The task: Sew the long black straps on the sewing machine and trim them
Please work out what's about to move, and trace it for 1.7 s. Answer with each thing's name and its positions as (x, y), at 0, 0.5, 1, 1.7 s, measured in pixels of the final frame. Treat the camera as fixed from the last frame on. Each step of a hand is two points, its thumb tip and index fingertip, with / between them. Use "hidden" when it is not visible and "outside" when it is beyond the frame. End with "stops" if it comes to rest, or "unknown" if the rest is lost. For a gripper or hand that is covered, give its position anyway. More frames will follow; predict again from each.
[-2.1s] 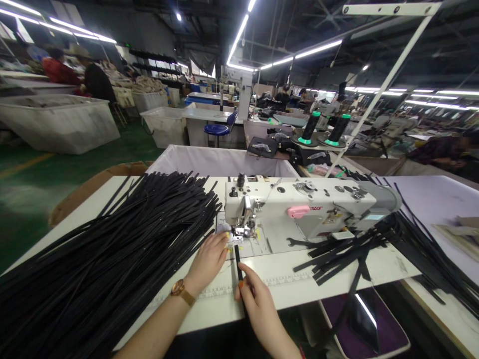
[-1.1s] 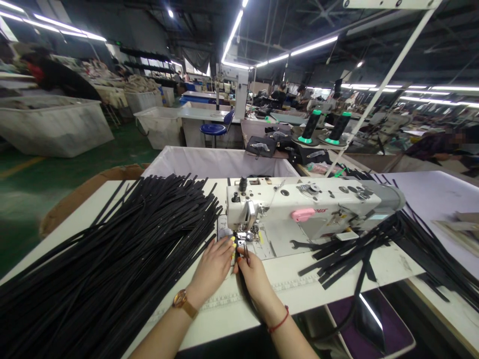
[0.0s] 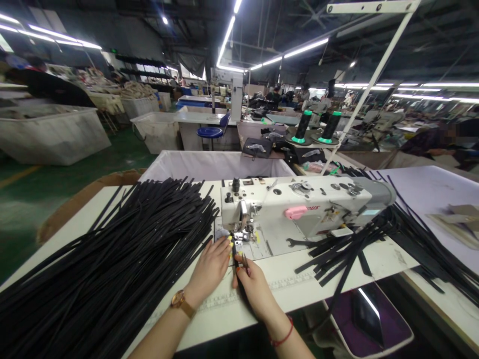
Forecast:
long black strap: (239, 281) (238, 259) (241, 275) hidden
long black strap: hidden (197, 253) (214, 227) (212, 234)
small thread snips: (245, 264) (248, 282) (260, 277) (222, 245)
left hand: (226, 257)/(234, 247) (227, 217)/(228, 216) (213, 225)/(210, 228) (208, 234)/(206, 242)
right hand: (240, 268)/(234, 259) (239, 286)/(233, 275) (252, 275)/(250, 269) (223, 236)/(215, 243)

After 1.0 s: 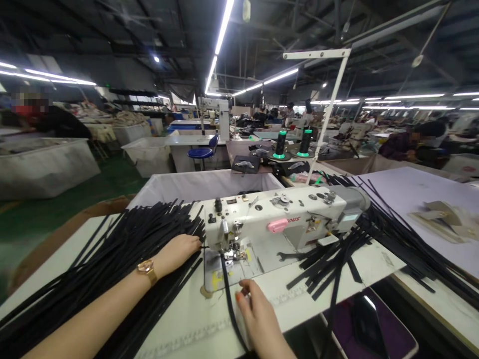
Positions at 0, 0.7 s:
small thread snips: (248, 296) (210, 268)
left hand: (200, 247)/(197, 250) (195, 257)/(194, 266)
right hand: (239, 295)/(237, 290) (211, 258)/(203, 265)

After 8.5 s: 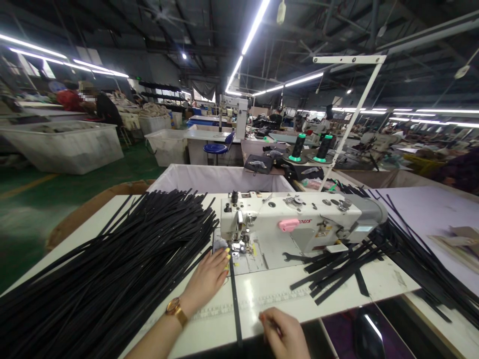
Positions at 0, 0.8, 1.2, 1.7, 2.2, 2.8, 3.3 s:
long black strap: (236, 299) (231, 265) hidden hidden hidden (226, 241) (225, 245)
small thread snips: (271, 322) (263, 290) stops
left hand: (226, 270)/(232, 257) (225, 270)/(231, 257) (226, 268)/(231, 257) (226, 268)/(230, 256) (224, 262)/(230, 254) (233, 235)/(236, 228) (221, 242)/(219, 244)
right hand: (263, 305)/(262, 319) (264, 289)/(258, 290) stops

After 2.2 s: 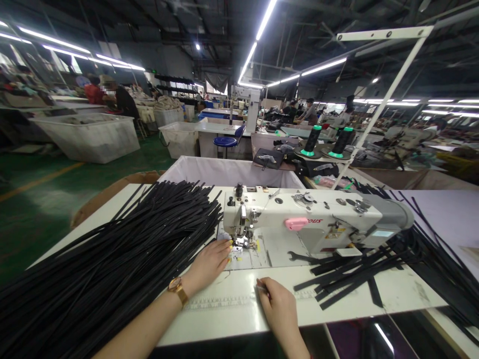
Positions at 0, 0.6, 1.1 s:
left hand: (227, 256)/(233, 248) (237, 230)/(241, 223) (224, 236)/(222, 238)

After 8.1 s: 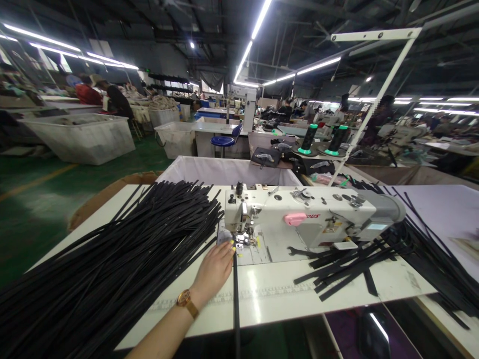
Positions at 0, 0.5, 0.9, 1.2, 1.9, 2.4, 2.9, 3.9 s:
long black strap: (236, 294) (233, 294) (234, 277) (235, 264) hidden hidden hidden hidden
long black strap: hidden hidden (356, 284) (333, 273) hidden hidden hidden (235, 275)

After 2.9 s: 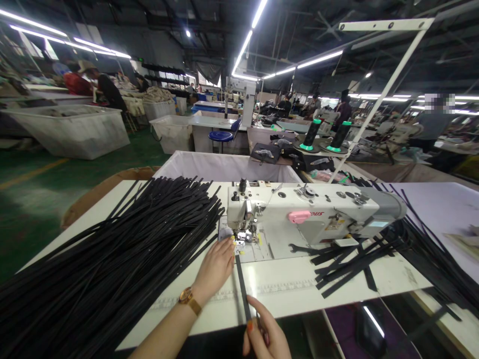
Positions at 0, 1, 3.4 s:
long black strap: hidden (238, 273) (237, 259)
left hand: (230, 255)/(237, 244) (230, 255)/(236, 246) (215, 228)/(209, 232)

